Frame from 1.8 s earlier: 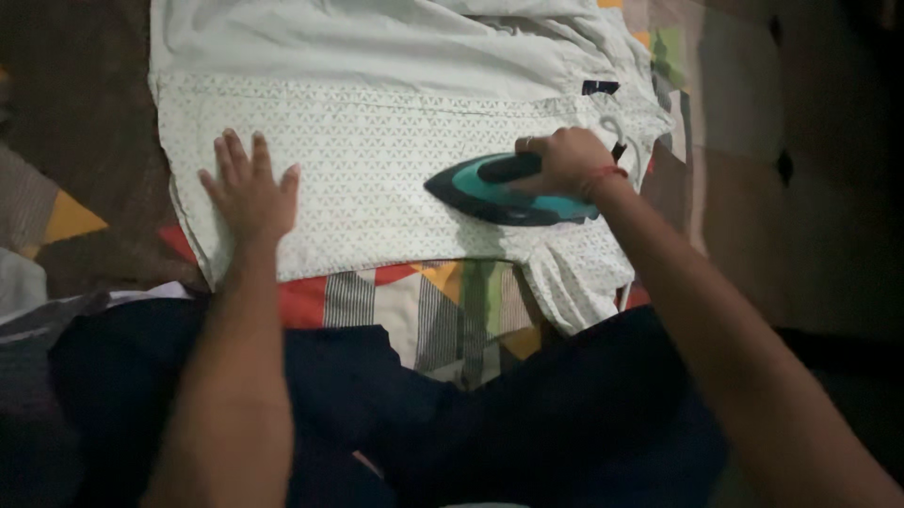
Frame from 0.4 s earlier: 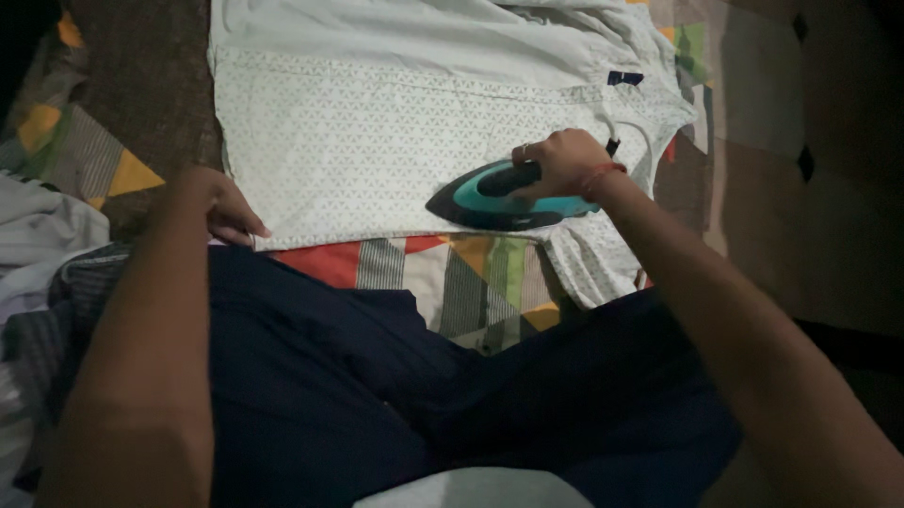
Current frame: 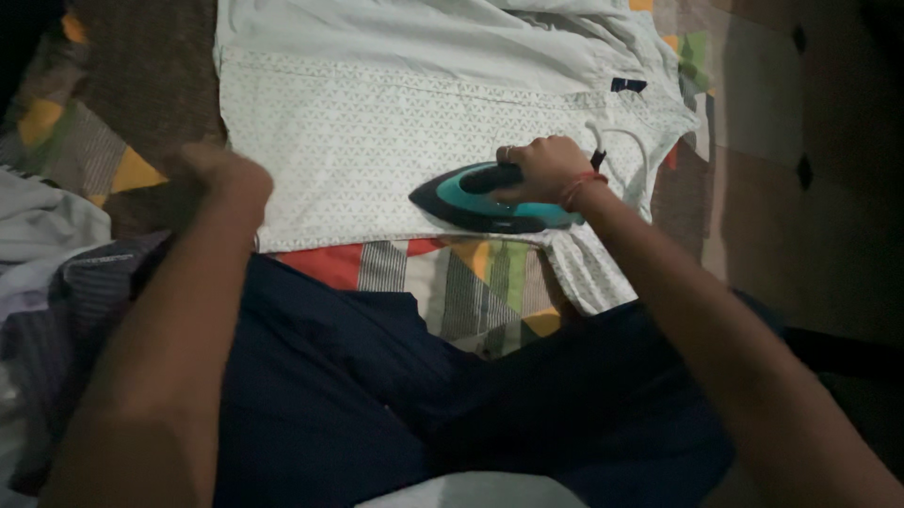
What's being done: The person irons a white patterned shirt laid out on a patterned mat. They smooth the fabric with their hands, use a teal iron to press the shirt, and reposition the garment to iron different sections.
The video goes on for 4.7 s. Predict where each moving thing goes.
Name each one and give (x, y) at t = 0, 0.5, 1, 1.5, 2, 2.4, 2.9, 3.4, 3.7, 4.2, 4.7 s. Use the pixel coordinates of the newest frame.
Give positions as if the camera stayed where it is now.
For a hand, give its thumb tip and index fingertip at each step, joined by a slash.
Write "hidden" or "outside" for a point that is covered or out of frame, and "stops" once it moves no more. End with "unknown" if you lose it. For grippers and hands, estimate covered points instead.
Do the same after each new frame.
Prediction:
teal and black iron: (494, 200) (481, 187) (461, 166) (463, 167) (415, 170) (382, 170) (349, 159) (343, 156) (331, 152) (307, 139) (290, 138)
white patterned shirt: (438, 106) (438, 106) (438, 106) (429, 86) (432, 89) (441, 93) (442, 93) (440, 92) (438, 91) (427, 93) (428, 95)
left hand: (250, 190)/(227, 183) (380, 162)/(348, 127) (308, 178)/(269, 99) (272, 165)/(253, 119) (235, 149)/(198, 122) (238, 132)/(195, 114) (235, 102)/(229, 106) (244, 107)/(230, 108) (229, 121)/(204, 118) (209, 120)/(190, 125) (201, 119)/(183, 125)
right hand: (493, 201)/(507, 170) (468, 170)/(495, 145) (443, 144)/(468, 118) (439, 131)/(470, 132) (390, 136)/(423, 137) (358, 138)/(392, 132) (322, 128)/(360, 118) (314, 124)/(351, 119) (300, 122)/(338, 114) (270, 103)/(310, 96) (252, 109)/(288, 97)

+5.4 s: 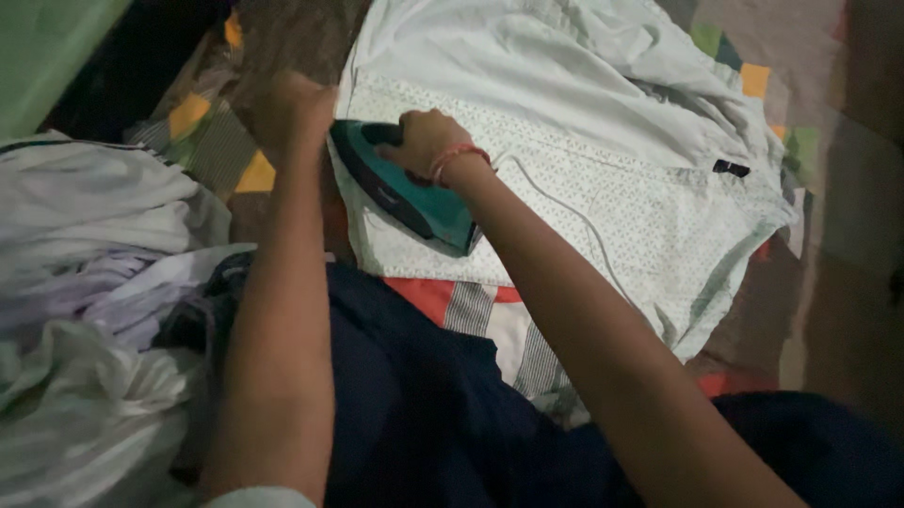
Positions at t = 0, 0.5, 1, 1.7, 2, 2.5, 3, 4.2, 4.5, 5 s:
teal and black iron: (405, 185) (423, 195) (428, 186) (545, 209) (593, 228) (708, 254) (719, 244) (709, 259) (744, 232) (785, 220)
white patterned shirt: (551, 144) (569, 134) stops
left hand: (324, 84)/(304, 80) (515, 196)/(523, 164) (491, 44)/outside (431, 160)/(377, 123) (431, 157)/(375, 122) (430, 155)/(375, 124) (424, 156)/(370, 125) stops
right hand: (380, 154)/(406, 142) (404, 153)/(437, 157) (407, 137)/(433, 137) (547, 164)/(569, 179) (607, 181)/(629, 200) (730, 208)/(760, 229) (733, 207)/(752, 227) (736, 213)/(757, 220) (774, 190)/(784, 215) (803, 183)/(820, 197)

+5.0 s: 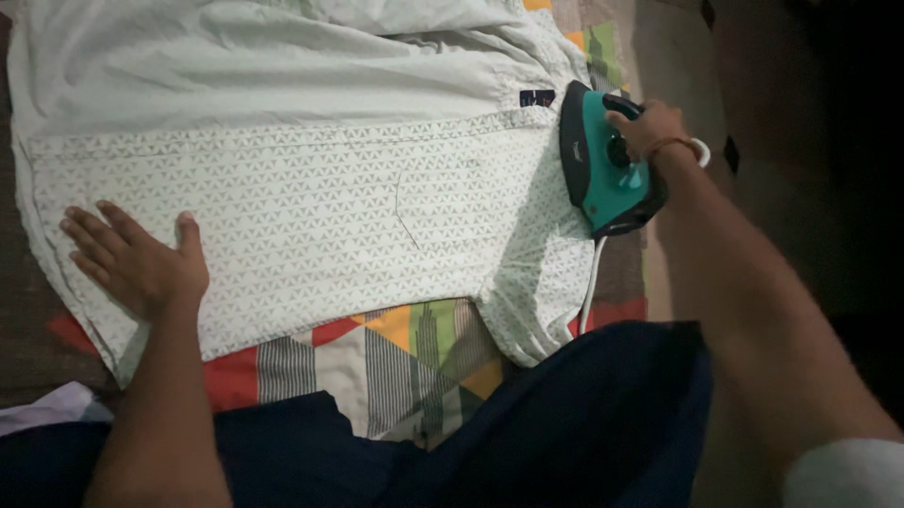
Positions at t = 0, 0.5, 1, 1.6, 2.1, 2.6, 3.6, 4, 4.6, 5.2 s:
teal and black iron: (607, 161) (507, 223) (512, 188) (505, 210) (485, 245) (463, 254) (430, 247) (415, 251) (383, 252) (476, 204)
left hand: (186, 217)/(93, 203) (184, 217)/(90, 204) (187, 219)/(94, 205) (309, 246)/(298, 195) (299, 291)/(283, 216) (255, 330)/(251, 220) (226, 240)/(215, 232) (233, 232)/(217, 228) (184, 165)/(179, 166) (215, 226)/(207, 237)
right hand: (608, 120)/(630, 128) (505, 217)/(518, 187) (498, 165)/(526, 141) (501, 207)/(521, 172) (484, 243)/(501, 211) (459, 256)/(473, 217) (429, 244)/(449, 211) (410, 250)/(430, 210) (379, 249)/(403, 218) (464, 161)/(504, 163)

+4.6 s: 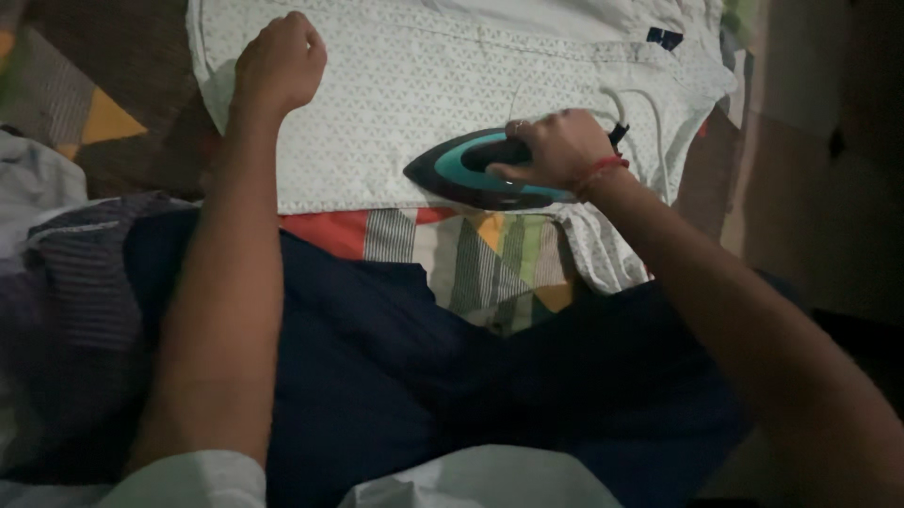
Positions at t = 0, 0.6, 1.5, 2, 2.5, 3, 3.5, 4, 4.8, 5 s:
teal and black iron: (492, 171) (580, 147) (457, 112) (381, 111) (342, 112) (355, 115) (646, 174) (885, 220) (899, 265) (903, 274)
left hand: (314, 42)/(306, 43) (321, 115)/(309, 126) outside outside outside (280, 30)/(287, 44) (368, 109)/(315, 78) (367, 123)/(306, 82) (389, 136)/(362, 101) (431, 131)/(402, 93)
right hand: (492, 165)/(517, 140) (589, 96)/(624, 109) (486, 95)/(523, 80) (417, 90)/(454, 68) (370, 98)/(407, 72) (360, 77)/(405, 62) (642, 116)/(676, 129) (885, 200)/(897, 216) (826, 261)/(863, 285) (802, 266)/(834, 293)

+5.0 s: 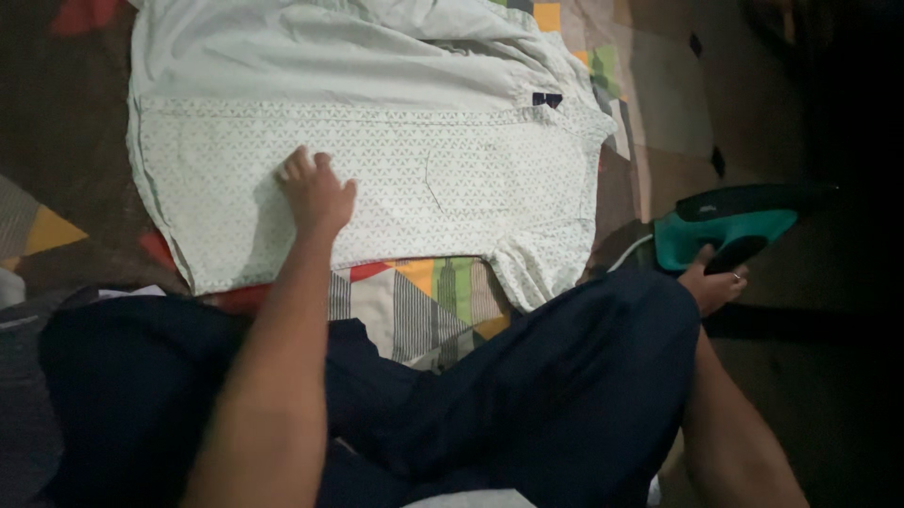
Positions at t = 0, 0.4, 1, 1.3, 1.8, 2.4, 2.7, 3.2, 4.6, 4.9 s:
teal and black iron: (732, 230) (743, 249) (749, 262) stops
white patterned shirt: (367, 127) (367, 127) (367, 127) (367, 127) (367, 127) (356, 125) (293, 113) (266, 146) (311, 128) (345, 232)
left hand: (354, 183)/(323, 155) (391, 188)/(363, 153) (329, 204)/(300, 172) (328, 200)/(299, 166) (389, 198)/(374, 169) (484, 186)/(448, 126) (390, 89)/(344, 18) (185, 103)/(152, 40) (298, 15)/outside (276, 257)/(279, 174)
right hand: (706, 249)/(741, 268) (706, 265)/(726, 281) (736, 293)/(767, 294) (750, 287)/(779, 286) (644, 225)/(647, 210) (520, 129)/(523, 132) (469, 63)/(455, 52) (379, 167)/(365, 103) (380, 137)/(371, 80) (419, 206)/(413, 189)

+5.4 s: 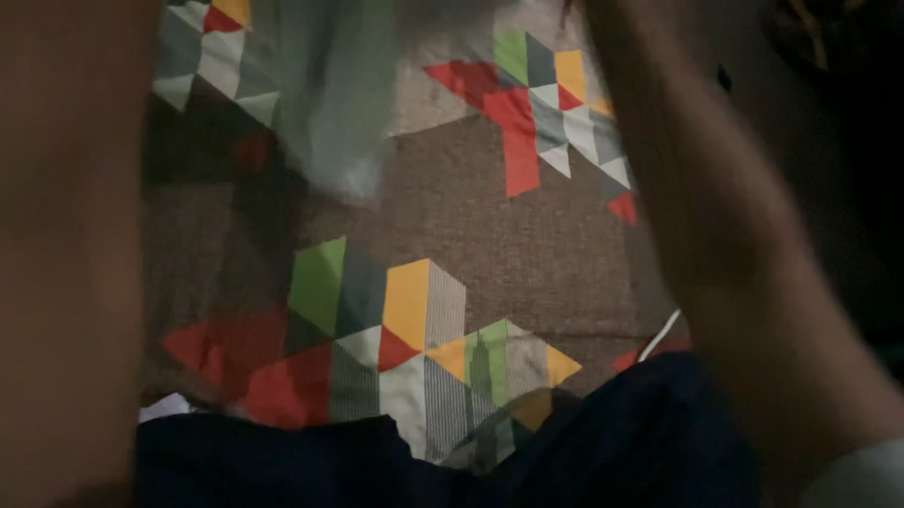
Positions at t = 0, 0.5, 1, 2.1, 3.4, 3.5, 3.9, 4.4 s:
white patterned shirt: (339, 78) (427, 54) (420, 182) (412, 174) (390, 160) (389, 143) (385, 157) (395, 164)
left hand: (236, 100)/(234, 87) (187, 123)/(201, 95) (265, 269)/(223, 234) (260, 239)/(246, 242) (158, 116)/(132, 93) (151, 109)/(125, 84) (283, 197)/(284, 171) (454, 327)/(453, 322)

